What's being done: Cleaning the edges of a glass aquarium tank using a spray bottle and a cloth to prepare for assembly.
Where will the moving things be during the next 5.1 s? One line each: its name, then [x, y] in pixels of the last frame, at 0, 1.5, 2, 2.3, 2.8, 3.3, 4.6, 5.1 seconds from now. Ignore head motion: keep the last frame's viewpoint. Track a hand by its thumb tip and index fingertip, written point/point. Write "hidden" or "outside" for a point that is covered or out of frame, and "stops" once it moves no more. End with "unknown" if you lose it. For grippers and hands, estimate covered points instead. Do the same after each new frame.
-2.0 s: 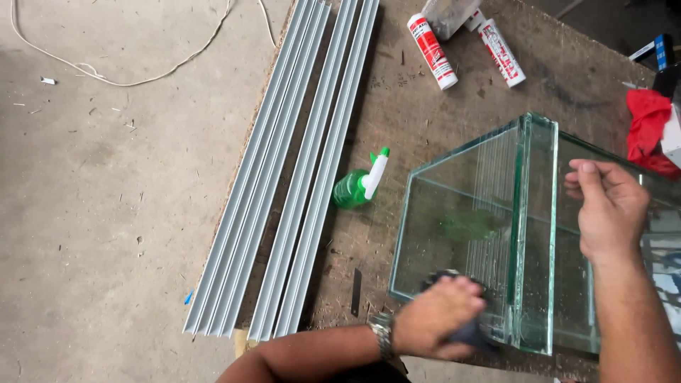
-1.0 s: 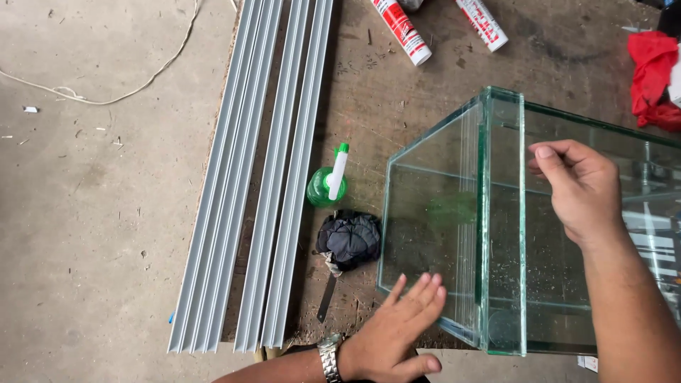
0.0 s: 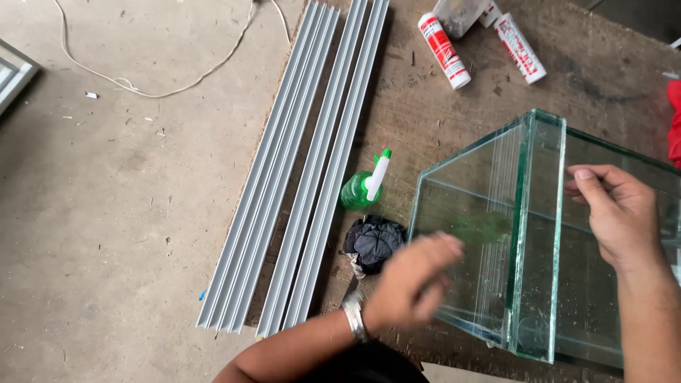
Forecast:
green spray bottle: [363, 188] [564, 235] [491, 223] [472, 253] [485, 294] [497, 278] [534, 229] [534, 229]
flat metal scraper blade: [350, 289] hidden hidden hidden hidden hidden hidden [408, 285]
left hand: [437, 290]/[454, 254] [622, 295]/[587, 221] [605, 278]/[566, 219] [604, 274]/[563, 216] [604, 278]/[563, 219] [603, 278]/[565, 219] [339, 293]/[339, 284] [449, 344]/[434, 344]
right hand: [578, 173]/[572, 169] [625, 254]/[618, 230] [538, 229]/[535, 224] [520, 256]/[517, 254] [501, 293]/[491, 291] [511, 274]/[504, 274] [581, 261]/[562, 230] [610, 307]/[590, 289]

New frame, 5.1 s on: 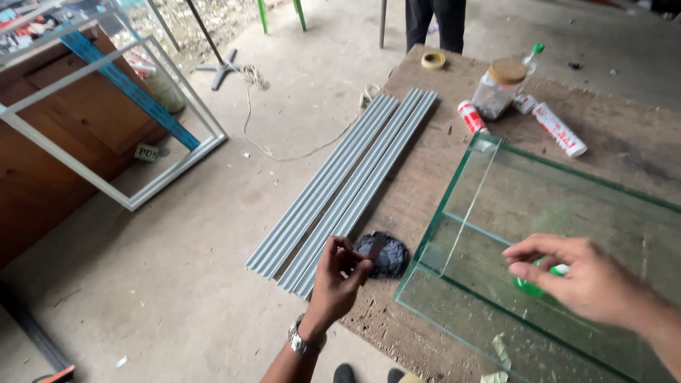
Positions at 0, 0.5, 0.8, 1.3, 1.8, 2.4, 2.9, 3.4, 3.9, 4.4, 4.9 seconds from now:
flat metal scraper blade: [373, 251] [532, 230] [532, 229] [550, 233] [542, 240] [429, 233] [429, 214] [449, 194] [444, 200] [450, 195] [457, 189]
left hand: [372, 266]/[359, 258] [530, 252]/[502, 244] [540, 238]/[507, 231] [538, 229]/[509, 207] [544, 251]/[509, 218] [495, 199]/[481, 170] [489, 199]/[473, 171] [499, 197]/[470, 174] [491, 197]/[464, 176] [486, 196]/[460, 173] [473, 197]/[454, 173]
right hand: [514, 273]/[504, 261] [519, 246]/[518, 247] [536, 232]/[530, 236] [557, 242]/[553, 235] [558, 249]/[546, 251] [429, 234]/[434, 234] [431, 215]/[435, 210] [442, 200]/[442, 191] [445, 198]/[444, 190] [441, 220]/[442, 220] [455, 205]/[448, 208]

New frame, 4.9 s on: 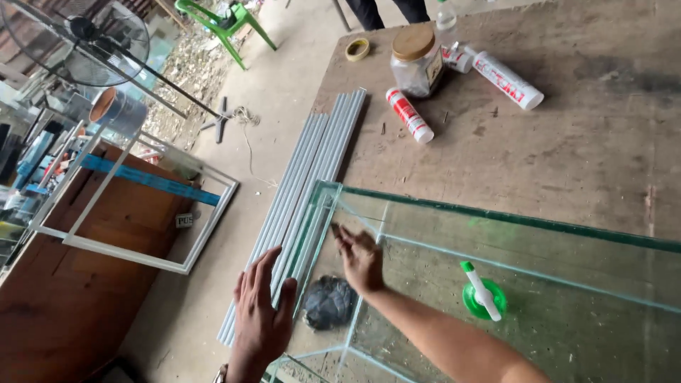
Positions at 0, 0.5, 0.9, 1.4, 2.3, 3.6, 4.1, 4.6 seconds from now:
flat metal scraper blade: [338, 236] [310, 294] [311, 295] [359, 261] [368, 256] [350, 237] [325, 259] [353, 279]
right hand: [337, 256]/[334, 261] [323, 282]/[323, 271] [323, 291]/[326, 276] [349, 267]/[353, 259] [360, 258]/[366, 250] [347, 242]/[354, 229] [333, 257]/[332, 247] [349, 285]/[347, 288]

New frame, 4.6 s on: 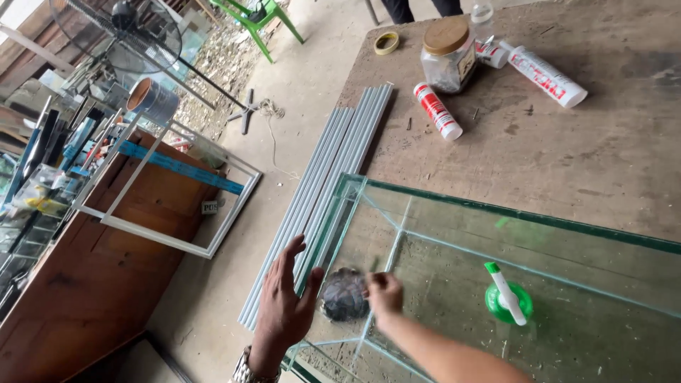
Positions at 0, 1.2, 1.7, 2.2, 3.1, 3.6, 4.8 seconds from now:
flat metal scraper blade: [371, 270] [326, 326] [366, 257] [354, 325] [378, 294] [366, 328] [334, 336]
left hand: [321, 269]/[303, 236] [310, 271]/[305, 232] [312, 272]/[305, 235] [305, 273]/[305, 232] [308, 270]/[305, 229] stops
right hand: [367, 276]/[365, 278] [329, 306]/[329, 309] [359, 278]/[358, 275] [356, 308]/[356, 309] [378, 288]/[383, 290] [370, 309]/[369, 311] [338, 324]/[333, 322]

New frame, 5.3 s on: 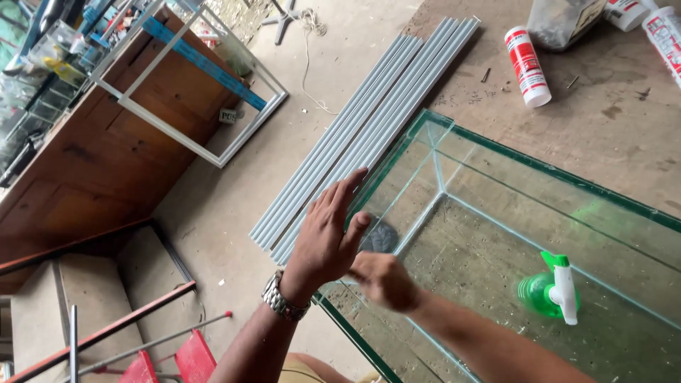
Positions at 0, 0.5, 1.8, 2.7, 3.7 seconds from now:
flat metal scraper blade: [348, 282] [345, 284] [395, 195] [423, 198] [445, 280]
left hand: [371, 214]/[367, 167] [373, 218]/[366, 171] [366, 213]/[368, 172] [371, 211]/[370, 174] [360, 236]/[356, 214]
right hand: [348, 273]/[348, 273] [358, 260]/[348, 253] [394, 208]/[393, 208] [423, 196]/[419, 199] [460, 296]/[454, 284]

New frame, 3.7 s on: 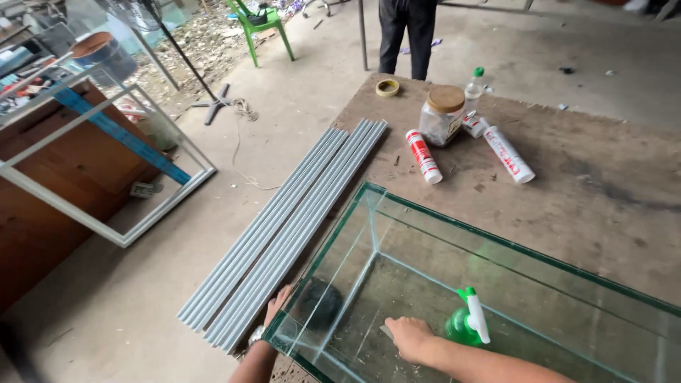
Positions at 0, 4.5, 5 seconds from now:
dark grey cloth: [317, 304] hidden outside
green spray bottle: [467, 323] [467, 329] [516, 328]
flat metal scraper blade: [386, 332] [424, 333] [424, 333]
right hand: [401, 346]/[395, 335] [470, 340]/[435, 312] [515, 363]/[534, 327]

